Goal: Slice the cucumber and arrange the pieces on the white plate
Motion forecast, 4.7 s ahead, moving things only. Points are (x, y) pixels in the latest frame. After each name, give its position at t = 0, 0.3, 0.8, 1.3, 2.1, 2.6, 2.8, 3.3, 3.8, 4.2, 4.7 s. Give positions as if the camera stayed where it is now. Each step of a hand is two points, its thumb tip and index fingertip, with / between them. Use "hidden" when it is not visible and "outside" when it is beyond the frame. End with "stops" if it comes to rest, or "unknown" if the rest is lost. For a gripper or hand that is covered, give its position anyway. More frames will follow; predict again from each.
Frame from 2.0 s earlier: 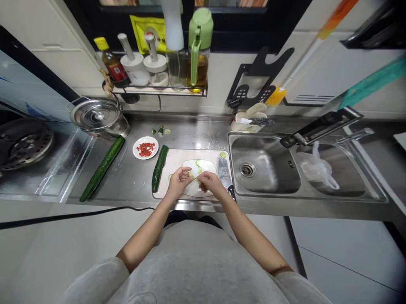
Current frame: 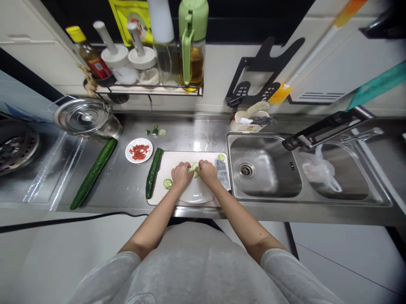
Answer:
left hand: (192, 170)/(190, 168) (193, 170)/(190, 168) (194, 169)/(191, 169) (194, 168)/(191, 169) (193, 169)/(191, 169) (177, 169)/(176, 168) (169, 174)/(169, 173) (167, 185)/(167, 180) (167, 185)/(168, 183) stops
right hand: (199, 167)/(199, 166) (199, 167)/(200, 166) (199, 167)/(200, 166) (201, 165)/(201, 165) (199, 166)/(200, 166) (220, 171)/(218, 171) (225, 178)/(223, 178) (219, 183)/(217, 184) (218, 186)/(216, 187) (215, 187)/(214, 187) (215, 190)/(214, 190)

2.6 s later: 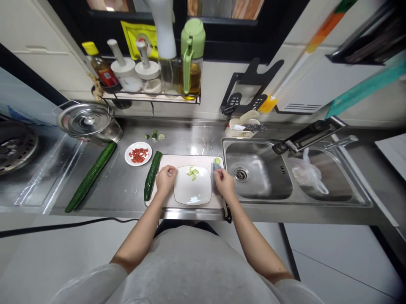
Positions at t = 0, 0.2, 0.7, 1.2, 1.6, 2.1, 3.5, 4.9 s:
thin cucumber slice: hidden hidden hidden hidden (168, 186) (167, 186) (184, 184) (185, 183)
left hand: (175, 171)/(175, 171) (168, 175)/(167, 175) (165, 187)/(165, 182) (165, 187)/(166, 185) (165, 186)/(165, 185) (166, 186)/(165, 186) (180, 179)/(182, 181) (184, 182)/(180, 172)
right hand: (216, 173)/(215, 173) (221, 179)/(219, 180) (215, 184)/(214, 185) (214, 186)/(213, 188) (212, 187)/(211, 188) (212, 190)/(211, 191) (187, 182)/(187, 183) (189, 185)/(190, 187)

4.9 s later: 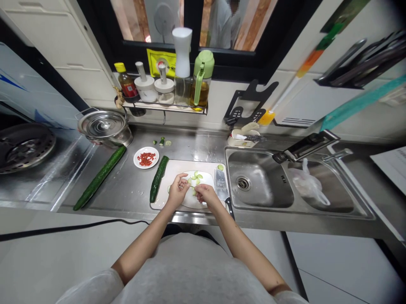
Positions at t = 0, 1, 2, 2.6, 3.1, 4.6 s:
thin cucumber slice: (192, 185) (208, 186) stops
left hand: (190, 184)/(187, 175) (205, 186)/(210, 181) (207, 186)/(206, 185) (206, 187)/(206, 185) (206, 187)/(206, 185) (168, 185)/(168, 183)
right hand: (195, 188)/(195, 190) (212, 189)/(211, 192) (212, 195)/(209, 190) (210, 194)/(209, 192) (210, 194)/(209, 191) (215, 189)/(213, 185)

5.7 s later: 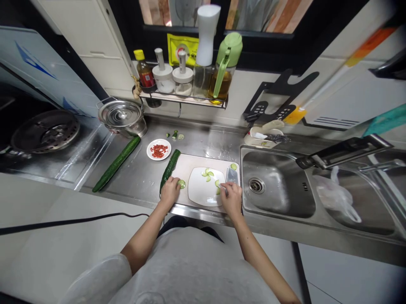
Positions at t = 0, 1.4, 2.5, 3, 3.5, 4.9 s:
thin cucumber slice: (181, 183) (200, 188) (201, 187) (204, 188) (213, 189) (219, 185)
left hand: (179, 184)/(180, 181) (198, 182)/(198, 183) (203, 186)/(199, 177) (204, 188)/(201, 178) (212, 193)/(213, 186) (215, 187)/(216, 187)
right hand: (223, 188)/(220, 185) (205, 186)/(203, 188) (206, 188)/(205, 190) (206, 189)/(207, 191) (218, 191)/(217, 192) (223, 185)/(221, 185)

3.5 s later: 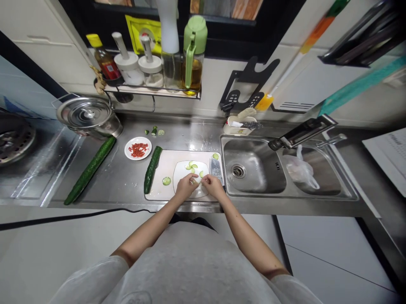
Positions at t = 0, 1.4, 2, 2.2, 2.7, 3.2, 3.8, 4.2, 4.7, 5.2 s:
left hand: (197, 184)/(198, 177) (200, 178)/(200, 177) (201, 178)/(201, 178) (201, 178)/(200, 178) (201, 175)/(200, 176) (202, 176)/(200, 177) (202, 175)/(200, 176) (174, 173)/(174, 173) (164, 179)/(164, 179) (164, 182)/(163, 178)
right hand: (203, 181)/(202, 182) (207, 175)/(206, 175) (208, 175)/(206, 175) (208, 175)/(206, 174) (211, 176)/(211, 177) (210, 177)/(210, 178) (213, 175)/(212, 176) (214, 173)/(213, 173) (215, 176)/(213, 175) (217, 178)/(216, 177)

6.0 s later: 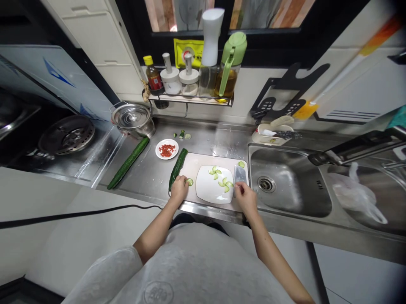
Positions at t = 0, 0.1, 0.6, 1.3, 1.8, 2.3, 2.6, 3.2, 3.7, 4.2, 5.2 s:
thin cucumber slice: (190, 182) (189, 182) (190, 182) (196, 178) (199, 180) (205, 183) (206, 182) (212, 191) (212, 193) (213, 195) (213, 198)
left hand: (187, 182)/(187, 181) (186, 182)/(187, 181) (187, 181)/(188, 183) (195, 179)/(191, 178) (197, 176)/(196, 177) (206, 181)/(203, 176) (209, 182)/(204, 175) (213, 191)/(212, 180) (209, 193)/(215, 188) (209, 192)/(214, 188) (211, 192)/(211, 191)
right hand: (236, 186)/(234, 186) (235, 186)/(233, 186) (230, 185)/(228, 187) (199, 180)/(198, 178) (204, 179)/(202, 181) (210, 183)/(208, 185) (211, 185)/(209, 187) (214, 193)/(214, 196) (215, 197)/(215, 199) (216, 196)/(216, 197) (221, 199)/(221, 199)

